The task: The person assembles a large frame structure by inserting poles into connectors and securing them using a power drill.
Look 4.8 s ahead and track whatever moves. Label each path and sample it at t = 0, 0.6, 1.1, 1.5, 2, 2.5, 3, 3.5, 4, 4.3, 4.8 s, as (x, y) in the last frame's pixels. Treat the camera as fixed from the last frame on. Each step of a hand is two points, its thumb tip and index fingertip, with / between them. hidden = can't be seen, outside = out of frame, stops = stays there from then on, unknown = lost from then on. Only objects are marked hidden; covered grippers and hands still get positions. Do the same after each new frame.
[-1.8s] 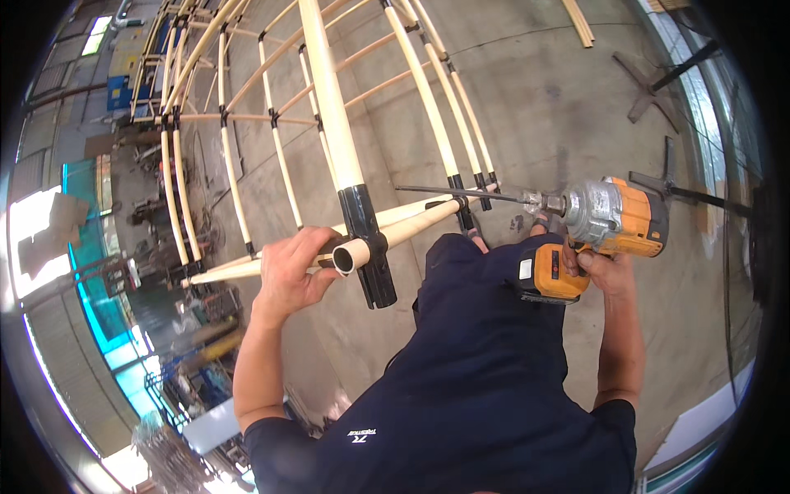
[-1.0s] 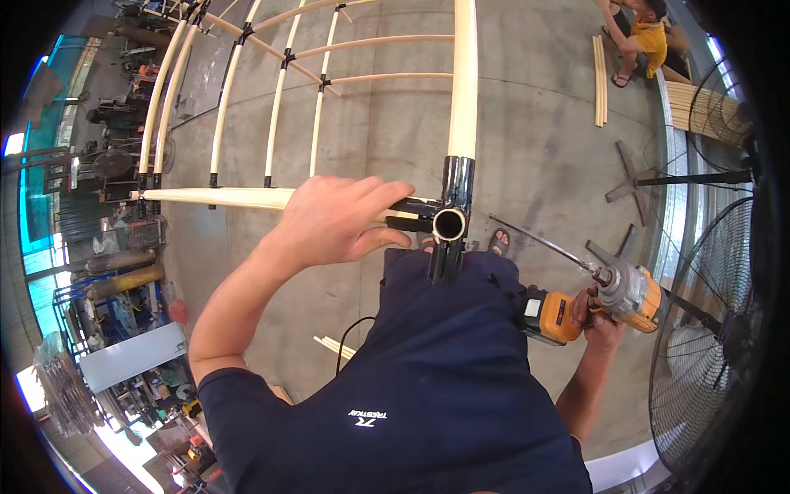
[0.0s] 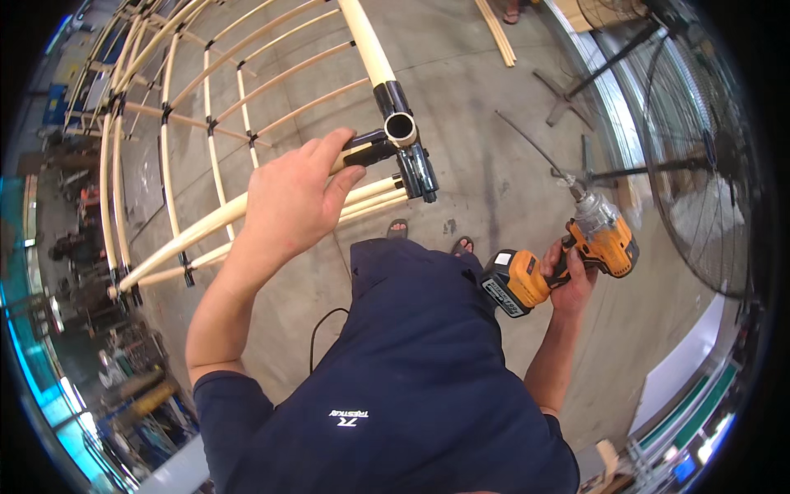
orange cordless power drill: (580, 247) (549, 87) outside outside (304, 2) (295, 20) (301, 30) (304, 30) (306, 28) (308, 28) (328, 41)
left hand: (354, 173)/(351, 135) (384, 182)/(365, 142) (251, 272)/(252, 267) (252, 216)/(275, 198) (256, 214)/(276, 202) (257, 213)/(284, 199) (261, 213)/(286, 198) (269, 211)/(291, 194) (271, 210)/(294, 193) stops
right hand: (573, 251)/(567, 227) (557, 92)/(535, 93) outside outside (286, 27)/(284, 30) (292, 44)/(288, 47) (291, 53)/(291, 60) (297, 50)/(287, 51) (295, 47)/(289, 50) (298, 47)/(292, 49) (321, 63)/(320, 71)

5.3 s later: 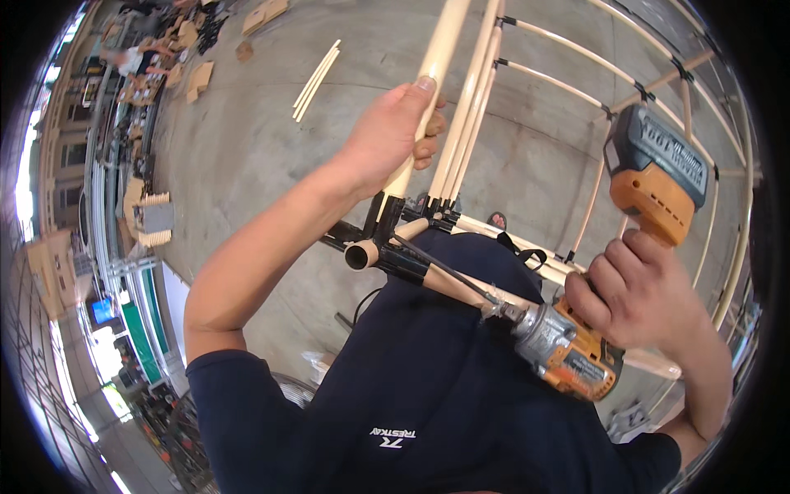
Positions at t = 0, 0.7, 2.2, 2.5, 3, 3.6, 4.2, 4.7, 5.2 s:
orange cordless power drill: (595, 321) (580, 329) (542, 411) (530, 363) (475, 351) (377, 354) (378, 296) (385, 281) (386, 280)
left hand: (432, 79)/(444, 109) (430, 83)/(442, 108) (407, 143)/(414, 152) (435, 159)/(445, 172) (435, 207)/(450, 196) (440, 222)/(454, 229) (470, 298)/(484, 302) (448, 308)/(463, 305) (444, 309)/(459, 306)
right hand: (598, 290)/(598, 281) (589, 294)/(598, 295) (527, 412)/(545, 402) (527, 349)/(528, 341) (494, 343)/(484, 340) (387, 348)/(394, 346) (388, 294)/(393, 292) (393, 282)/(399, 280) (394, 282)/(400, 280)

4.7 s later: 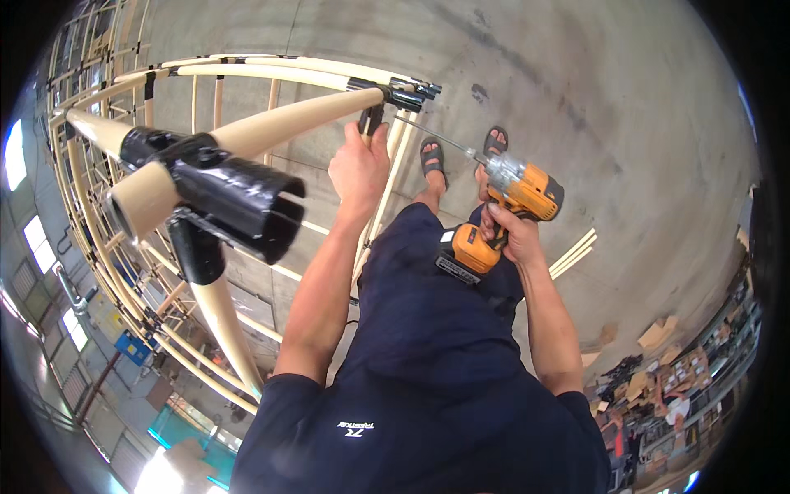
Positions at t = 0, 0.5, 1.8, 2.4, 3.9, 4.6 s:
orange cordless power drill: (509, 207) (508, 220) (514, 202) (514, 201) (560, 147) (491, 96)
left hand: (384, 128)/(360, 130) (386, 138)/(361, 139) (376, 147)/(357, 158) (376, 146)/(358, 156) (500, 269)/(501, 269) (409, 112)/(390, 98)
right hand: (492, 207)/(483, 196) (487, 219)/(477, 209) (488, 208)/(486, 199) (484, 206)/(484, 197) (543, 149)/(536, 143) (481, 92)/(490, 83)

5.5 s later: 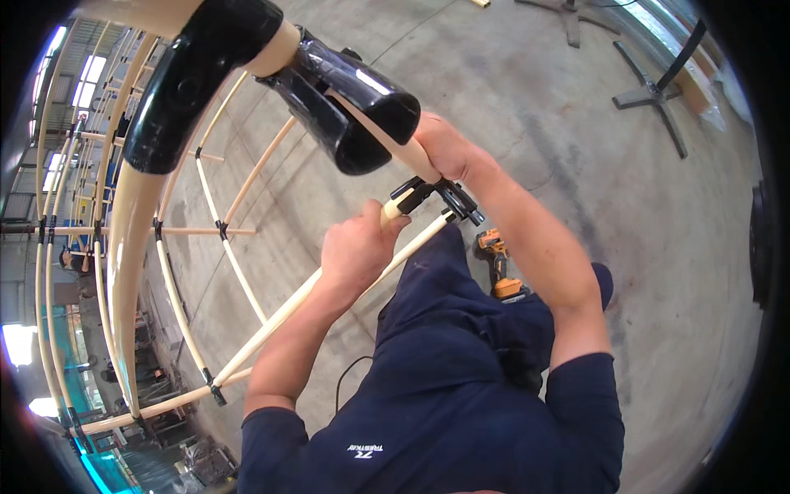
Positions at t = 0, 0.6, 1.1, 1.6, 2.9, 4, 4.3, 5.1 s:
orange cordless power drill: (496, 257) (496, 257) (496, 257) (509, 240) (525, 309) (530, 310) (527, 311) (604, 310)
left hand: (405, 219)/(376, 221) (416, 218)/(392, 183) (421, 208)/(404, 191) (414, 209)/(393, 193) (413, 210)/(395, 195) (411, 207)/(405, 173) stops
right hand: (392, 90)/(355, 105) (377, 103)/(342, 99) (524, 187)/(538, 183) (498, 246)/(521, 237) (499, 305)/(507, 285) (499, 306)/(505, 278) (499, 305)/(507, 285) (586, 286)/(593, 276)

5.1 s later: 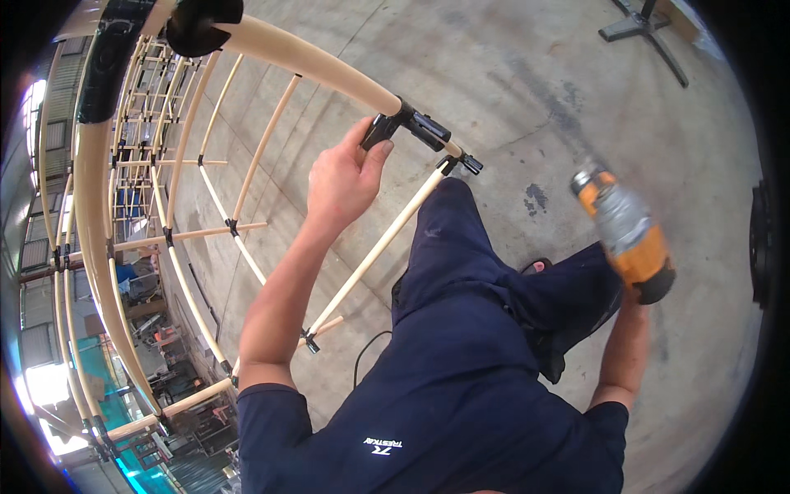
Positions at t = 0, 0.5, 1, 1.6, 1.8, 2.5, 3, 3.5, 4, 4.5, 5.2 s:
orange cordless power drill: (623, 235) (605, 191) (567, 232) (533, 239) (541, 235) (523, 236) (510, 231) (511, 229) (545, 229) (577, 210) (576, 210)
left hand: (387, 149)/(375, 124) (442, 275)/(454, 263) (419, 244)/(435, 236) (455, 176)/(439, 163) (446, 178)/(435, 171) (444, 177)/(435, 167) (436, 164)/(441, 162) (443, 164)/(443, 157) (444, 167)/(440, 153) (449, 167)/(444, 151) (426, 122)/(428, 127)
right hand: (603, 220)/(609, 207) (596, 192)/(596, 183) (562, 227)/(559, 220) (532, 230)/(529, 226) (537, 229)/(533, 228) (509, 241)/(504, 240) (487, 235)/(488, 233) (488, 236)/(487, 239) (524, 239)/(525, 239) (574, 208)/(568, 210) (444, 188)/(441, 186)

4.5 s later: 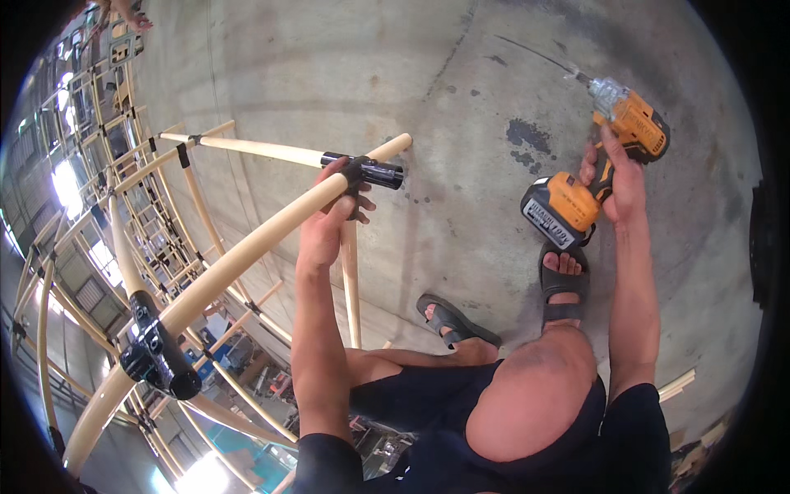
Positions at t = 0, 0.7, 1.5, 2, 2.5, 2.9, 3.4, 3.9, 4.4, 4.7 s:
orange cordless power drill: (611, 148) (609, 148) (609, 148) (601, 106) outside outside outside outside outside outside
beige pole with black end connectors: (351, 284) (351, 284) (323, 315) (320, 322) (310, 330) (303, 337) (305, 319) (314, 324) (307, 332) (301, 341)
left hand: (354, 194)/(346, 159) (213, 243)/(233, 229) (311, 212)/(338, 202) (309, 213)/(334, 203) (333, 235)/(348, 230) (346, 263)/(355, 249) (320, 269)/(325, 247) (328, 251)/(351, 269) (340, 270)/(333, 248) (333, 265)/(333, 244)
right hand: (602, 133)/(594, 134) (372, 220)/(378, 203) (406, 188)/(416, 177) (594, 102)/(610, 94) outside outside outside outside (341, 254)/(305, 242) (328, 257)/(296, 236)

